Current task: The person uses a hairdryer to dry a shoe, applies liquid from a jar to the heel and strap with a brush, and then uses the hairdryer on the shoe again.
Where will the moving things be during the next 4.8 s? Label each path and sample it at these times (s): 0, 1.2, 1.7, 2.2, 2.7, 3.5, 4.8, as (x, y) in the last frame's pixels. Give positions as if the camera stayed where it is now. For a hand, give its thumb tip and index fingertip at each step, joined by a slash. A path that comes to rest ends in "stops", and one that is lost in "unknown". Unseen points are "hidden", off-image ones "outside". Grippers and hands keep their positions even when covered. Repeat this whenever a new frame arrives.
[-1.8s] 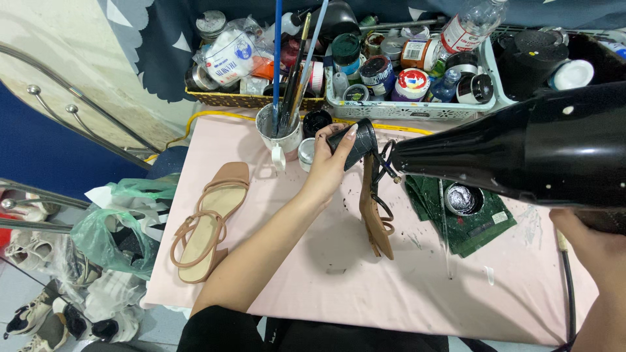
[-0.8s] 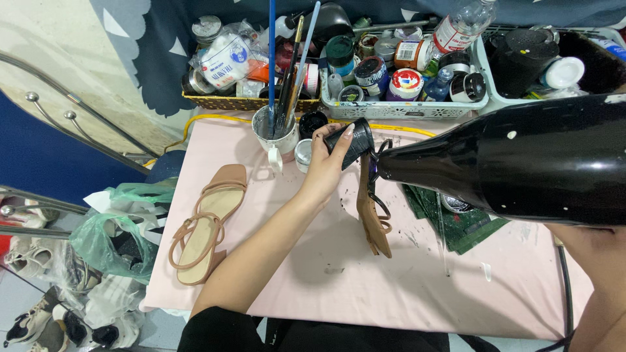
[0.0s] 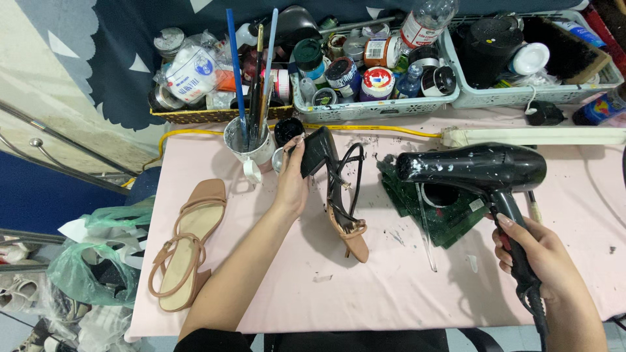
black and tan heeled sandal: (338, 194) (347, 214) (346, 214) (352, 212) (353, 224) (341, 188) (318, 175)
black hairdryer: (486, 173) (498, 162) stops
thin clear-handled paintbrush: (426, 223) (426, 223) (426, 223) (463, 203) (510, 218) (487, 215) (433, 156)
open white jar of black paint: (440, 195) (440, 195) (440, 195) (440, 195) (440, 195) (440, 195) (388, 158)
left hand: (297, 145)/(302, 138) (314, 160)/(324, 153) (316, 163)/(326, 156) (322, 165)/(330, 155) (327, 189)/(328, 187) (304, 204)/(302, 191) (283, 212)/(268, 191)
right hand: (504, 219)/(498, 229) (487, 194)/(495, 199) (416, 236)/(431, 215) (474, 228)/(464, 216) (512, 215)/(511, 211) (480, 210)/(485, 209) (421, 155)/(423, 159)

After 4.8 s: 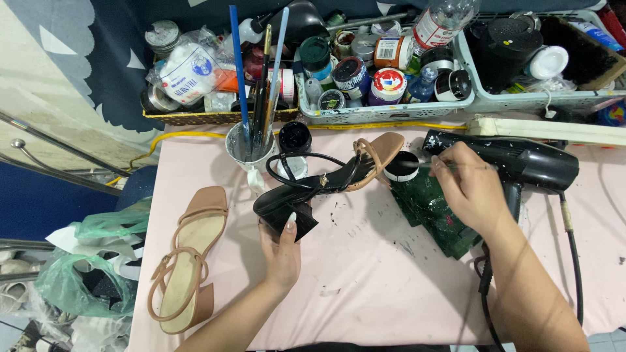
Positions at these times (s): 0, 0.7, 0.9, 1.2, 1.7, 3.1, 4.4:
black and tan heeled sandal: (328, 182) (339, 195) (344, 197) stops
thin clear-handled paintbrush: (450, 165) (450, 147) (450, 149) (506, 145) (480, 227) (398, 242) (390, 241)
open white jar of black paint: (402, 166) (386, 143) stops
left hand: (291, 222)/(275, 199) (300, 221)/(296, 204) (306, 220)/(305, 206) (311, 220)/(310, 209) (313, 217)/(313, 210) (311, 218)/(314, 210) (301, 216)/(313, 208)
right hand: (437, 164)/(439, 167) (424, 146)/(432, 143) (427, 149)/(433, 148) (504, 132)/(497, 133) (482, 222)/(476, 227) (378, 226)/(389, 227) (374, 228)/(380, 227)

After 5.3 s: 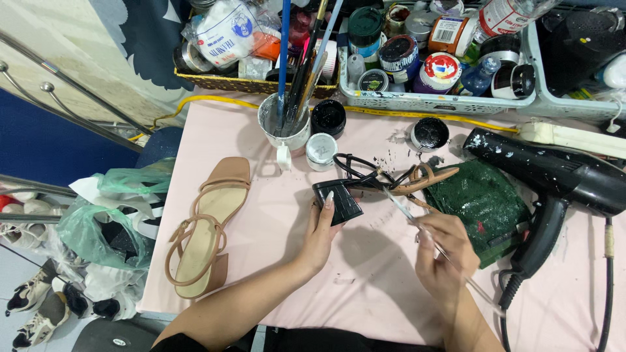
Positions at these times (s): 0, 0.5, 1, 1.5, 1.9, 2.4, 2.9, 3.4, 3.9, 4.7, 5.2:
thin clear-handled paintbrush: (438, 247) (443, 247) (438, 246) (441, 252) (438, 253) (432, 252) (440, 252) (484, 262) (472, 163) (463, 156) (463, 167)
left hand: (326, 198)/(339, 192) (325, 198)/(337, 191) (325, 198)/(337, 192) (326, 198)/(337, 190) (326, 199)/(334, 189) (325, 198)/(337, 191) (326, 198)/(338, 192) (335, 212)/(331, 191) (335, 206)/(328, 184) stops
right hand: (425, 228)/(435, 230) (428, 227)/(436, 229) (422, 227)/(432, 230) (425, 229)/(436, 236) (424, 231)/(435, 237) (419, 228)/(428, 235) (428, 230)/(438, 236) (461, 226)/(471, 237) (445, 168)/(451, 168) (438, 160)/(444, 165) (433, 170)/(441, 172)

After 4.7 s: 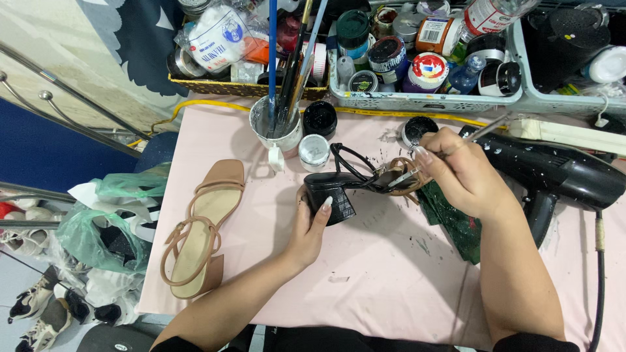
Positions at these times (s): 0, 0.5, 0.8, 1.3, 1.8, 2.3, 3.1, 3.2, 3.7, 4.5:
thin clear-handled paintbrush: (448, 152) (450, 163) (479, 161) (495, 223) (487, 225) (482, 240) (493, 237) (499, 221) (489, 226) (486, 224)
right hand: (424, 156)/(430, 161) (419, 166)/(427, 168) (447, 153)/(455, 160) (469, 208)/(480, 211) (455, 210)/(468, 212) (453, 214)/(456, 221) (459, 216)/(466, 219) (468, 203)/(476, 207) (464, 206)/(471, 212) (466, 203)/(474, 203)

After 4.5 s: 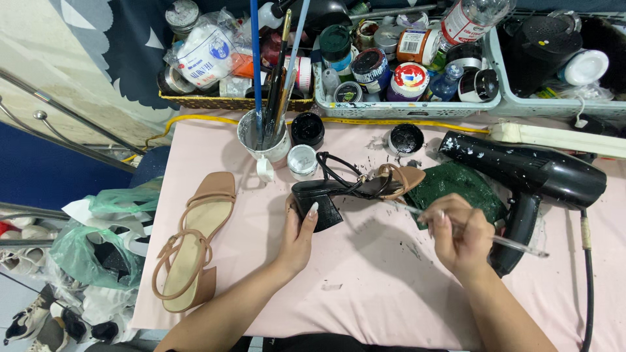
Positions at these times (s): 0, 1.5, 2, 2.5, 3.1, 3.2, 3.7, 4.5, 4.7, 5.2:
black and tan heeled sandal: (353, 188) (354, 192) (340, 191) (336, 194) (332, 195) (329, 195) (329, 195) (352, 191) (352, 193) (360, 201)
black hairdryer: (530, 171) (558, 168) (541, 180) (517, 194) (504, 225) (493, 229) (492, 220) (550, 203) (556, 211) (562, 224)
thin clear-handled paintbrush: (460, 227) (416, 316) stops
left hand: (313, 209)/(310, 191) (306, 210)/(313, 195) (311, 209)/(314, 196) (311, 209)/(315, 199) (311, 212)/(318, 202) (311, 211)/(317, 201) (311, 211)/(318, 202) (315, 211)/(317, 199) (318, 213)/(317, 198) (314, 209)/(310, 185)
right hand: (450, 206)/(458, 205) (540, 216)/(544, 212) (515, 241)/(541, 221) (504, 245)/(528, 227) (493, 251)/(523, 228) (487, 255)/(521, 225) (506, 243)/(529, 224) (543, 260)/(561, 247) (542, 265)/(560, 258) (558, 283)/(564, 275)

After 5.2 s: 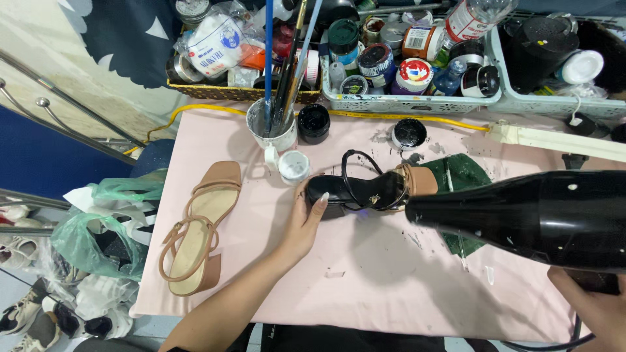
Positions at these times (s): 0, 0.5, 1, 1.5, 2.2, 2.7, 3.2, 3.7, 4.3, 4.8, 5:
black and tan heeled sandal: (368, 191) (371, 190) (369, 189) (369, 191) (371, 189) (368, 188) (366, 177) (367, 176) (359, 176) (370, 193) (374, 196)
black hairdryer: (558, 219) (552, 215) (543, 204) (545, 237) (574, 181) (554, 179) stops
thin clear-handled paintbrush: (457, 235) (457, 235) (457, 235) (457, 235) (457, 235) (457, 235) (457, 235) (448, 207) (517, 188) (478, 132) (465, 143)
left hand: (324, 197)/(318, 174) (331, 200)/(322, 172) (328, 199)/(322, 171) (331, 196)/(321, 187) (324, 193)/(323, 191) (319, 190)/(320, 187) (308, 191)/(313, 179) (306, 194)/(310, 177) (308, 201)/(313, 191) (320, 202)/(324, 194) (326, 205)/(327, 193)
right hand: (553, 275)/(559, 267) (543, 264)/(556, 259) (532, 253)/(548, 249) (530, 272)/(556, 249) (548, 232)/(574, 232) (532, 214)/(557, 216) (465, 206)/(485, 184) (444, 209)/(458, 189) (519, 185)/(509, 165) (452, 130)/(455, 130) (437, 142)/(440, 145)

